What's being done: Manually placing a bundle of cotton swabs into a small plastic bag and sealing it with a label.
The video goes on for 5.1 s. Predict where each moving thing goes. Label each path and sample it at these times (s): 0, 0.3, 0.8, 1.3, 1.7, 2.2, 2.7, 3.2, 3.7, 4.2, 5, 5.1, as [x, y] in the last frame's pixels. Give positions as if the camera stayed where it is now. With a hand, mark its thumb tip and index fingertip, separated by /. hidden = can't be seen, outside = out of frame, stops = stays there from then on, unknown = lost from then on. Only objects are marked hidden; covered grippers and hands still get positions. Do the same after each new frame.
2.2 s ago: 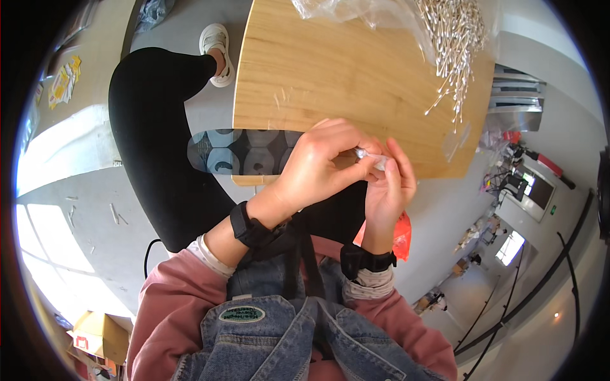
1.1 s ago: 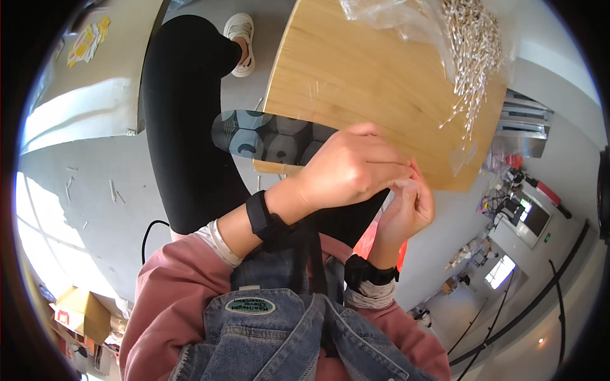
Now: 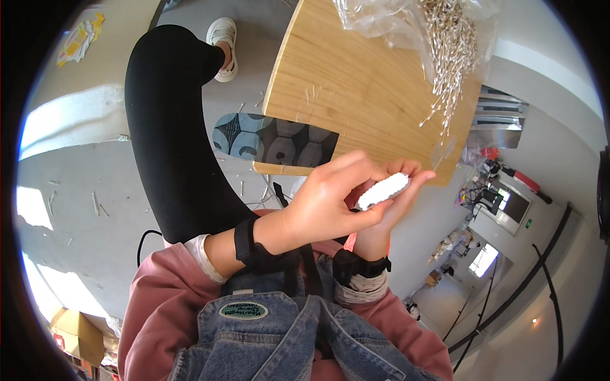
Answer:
small clear bag of cotton swabs with yellow label: [383, 190] [394, 196] [399, 178] [400, 176] [398, 172] [401, 180] [398, 179] [401, 178] [405, 193] [409, 203] [381, 168] [365, 163]
left hand: [381, 203]/[382, 181] [386, 211]/[391, 185] [387, 200]/[384, 162] [383, 189]/[383, 150] [377, 172]/[377, 147] [377, 184]/[375, 161] [368, 179]/[364, 165] [374, 183]/[373, 174] [379, 211]/[382, 191] [384, 221]/[381, 203] [373, 186]/[386, 142] [363, 177]/[376, 153]
right hand: [435, 175]/[404, 178] [432, 178]/[397, 185] [437, 178]/[406, 168] [446, 182]/[413, 180] [447, 184]/[416, 184] [450, 193]/[416, 189] [455, 196]/[422, 194] [448, 181]/[416, 182] [432, 170]/[402, 181] [432, 182]/[404, 190] [398, 165]/[409, 173] [362, 169]/[392, 164]

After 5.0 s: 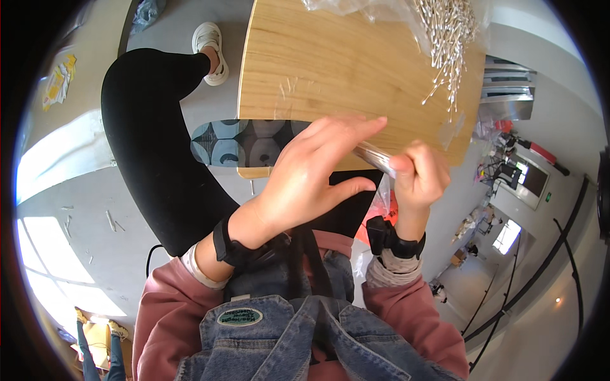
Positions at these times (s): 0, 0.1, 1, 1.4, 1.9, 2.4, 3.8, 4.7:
small clear bag of cotton swabs with yellow label: [376, 158] [357, 154] [371, 141] [362, 143] [383, 142] [341, 141] [371, 137] [361, 135]
left hand: [369, 180]/[375, 129] [358, 169]/[368, 142] [360, 148]/[372, 139] [347, 154]/[354, 147] [358, 137]/[353, 133] [339, 130]/[332, 127] [368, 146]/[375, 134] [352, 128]/[359, 120]
right hand: [393, 154]/[410, 160] [354, 161]/[390, 152] [381, 150]/[383, 145] [372, 153]/[374, 147] [409, 132]/[417, 110] [356, 92]/[380, 68] [371, 143]/[376, 124] [372, 134]/[369, 131]

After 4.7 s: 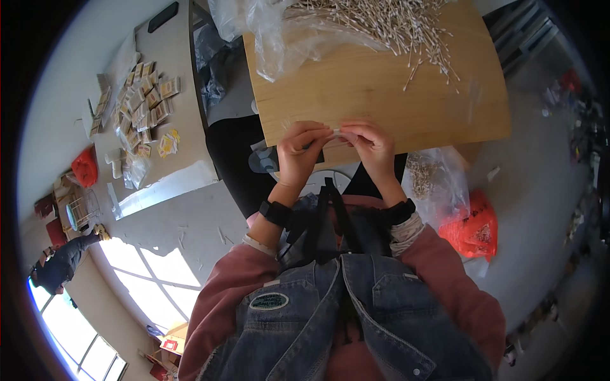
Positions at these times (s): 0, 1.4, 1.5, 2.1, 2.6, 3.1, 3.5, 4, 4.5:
small clear bag of cotton swabs with yellow label: [336, 135] [347, 159] [352, 150] [390, 193] [390, 203] [384, 239] [360, 264] [336, 263] [348, 262]
left hand: [327, 133]/[328, 126] [346, 155]/[338, 136] [347, 162]/[334, 137] [397, 238]/[382, 154] [383, 227]/[384, 156] [383, 263]/[387, 206] [359, 284]/[355, 249] [339, 276]/[330, 265] [351, 271]/[332, 257]
right hand: [347, 132]/[344, 130] [361, 151]/[367, 148] [382, 144]/[382, 143] [398, 149]/[389, 164] [387, 155]/[373, 167] [398, 184]/[381, 202] [371, 224]/[356, 231] [368, 229]/[346, 237] [365, 208]/[348, 237]

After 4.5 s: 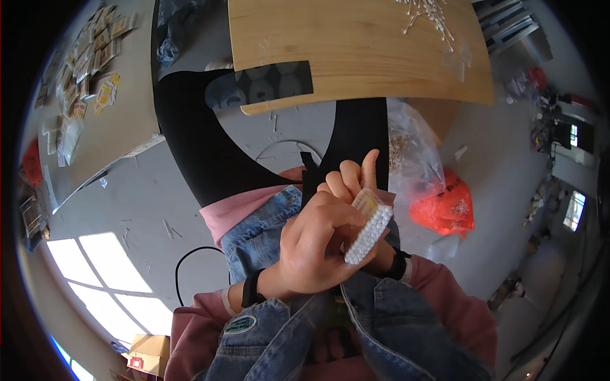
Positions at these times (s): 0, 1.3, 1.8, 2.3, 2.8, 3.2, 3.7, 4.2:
small clear bag of cotton swabs with yellow label: [369, 227] [364, 217] [364, 214] [383, 206] [356, 182] [319, 158] [330, 158] [332, 177]
left hand: [379, 238]/[359, 213] [381, 246]/[368, 171] [380, 242]/[366, 166] [370, 228]/[373, 169] [358, 201]/[346, 169] [323, 146]/[308, 121] [316, 153]/[314, 129] [316, 143]/[338, 143]
right hand: [377, 150]/[359, 192] [349, 145]/[346, 183] [352, 144]/[347, 180] [352, 159]/[340, 188] [329, 199]/[324, 194] [358, 176]/[361, 150] [357, 189]/[381, 155] [358, 185]/[373, 145]

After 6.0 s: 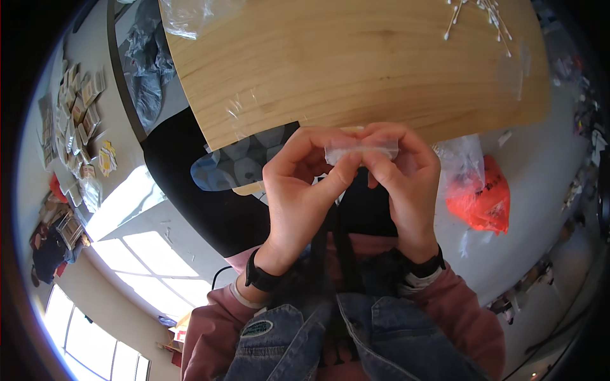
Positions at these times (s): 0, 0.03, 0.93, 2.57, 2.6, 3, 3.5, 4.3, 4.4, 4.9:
small clear bag of cotton swabs with yellow label: [360, 150] [361, 150] [359, 149] [351, 265] [351, 267] [353, 267] [351, 264] [346, 267] [345, 265] [351, 257]
left hand: [354, 158]/[349, 141] [353, 159]/[348, 142] [345, 160]/[349, 137] [349, 274]/[333, 254] [347, 276]/[331, 259] [338, 284]/[311, 253] [337, 279]/[305, 248] [332, 275]/[294, 250] [333, 268]/[301, 251] [333, 248]/[324, 236]
right hand: [372, 153]/[373, 139] [372, 153]/[372, 139] [376, 151]/[370, 134] [401, 263]/[403, 246] [402, 270]/[404, 249] [417, 235]/[403, 245] [421, 216]/[404, 242] [413, 225]/[401, 247] [407, 227]/[396, 247] [369, 244]/[370, 248]

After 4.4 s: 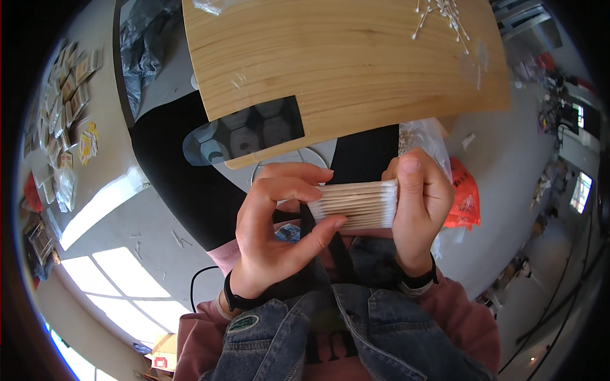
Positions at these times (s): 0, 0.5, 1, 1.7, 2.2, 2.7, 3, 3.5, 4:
small clear bag of cotton swabs with yellow label: [355, 206] [358, 200] [360, 202] [369, 215] [361, 210] [361, 204] [362, 203] [369, 196] [376, 203]
left hand: [340, 217]/[313, 189] [335, 204]/[329, 184] [337, 207]/[329, 188] [345, 225]/[334, 214] [345, 223]/[331, 202] [323, 203]/[308, 183] [315, 201]/[307, 180] [315, 206]/[301, 184] [374, 221]/[342, 199]
right hand: [407, 154]/[397, 187] [378, 172]/[377, 183] [391, 160]/[388, 180] [436, 198]/[405, 205] [429, 169]/[407, 194] [423, 147]/[406, 182] [423, 146]/[405, 178] [439, 139]/[411, 174] [438, 151]/[404, 177]

